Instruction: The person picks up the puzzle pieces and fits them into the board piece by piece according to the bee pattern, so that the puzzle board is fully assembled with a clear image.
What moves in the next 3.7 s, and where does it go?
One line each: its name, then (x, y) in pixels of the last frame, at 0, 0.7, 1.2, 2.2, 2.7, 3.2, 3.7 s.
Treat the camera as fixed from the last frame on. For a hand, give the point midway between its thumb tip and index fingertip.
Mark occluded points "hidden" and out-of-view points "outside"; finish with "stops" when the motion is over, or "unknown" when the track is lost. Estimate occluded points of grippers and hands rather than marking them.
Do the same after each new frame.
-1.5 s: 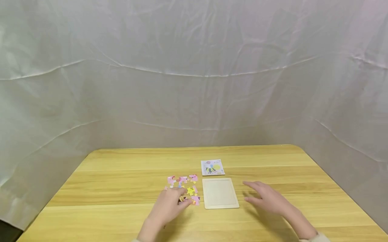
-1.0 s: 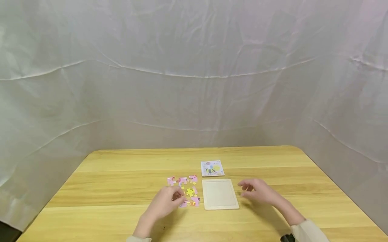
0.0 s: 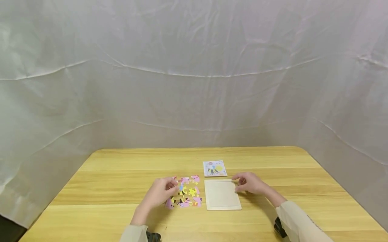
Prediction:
left hand: (180, 187) (178, 180) (173, 176) (174, 179) (174, 180) (173, 179) (173, 175)

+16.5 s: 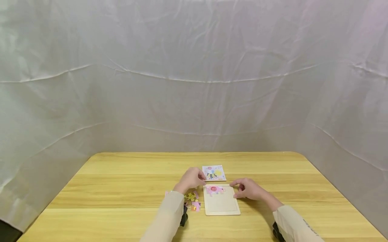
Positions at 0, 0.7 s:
left hand: (206, 183) (198, 181)

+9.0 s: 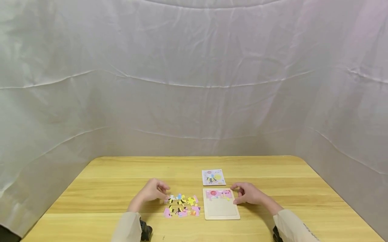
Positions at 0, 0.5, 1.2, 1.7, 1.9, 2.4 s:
pink edge puzzle piece with bee stripes: (170, 199) (170, 199) (169, 198) (173, 192) (175, 191) hidden

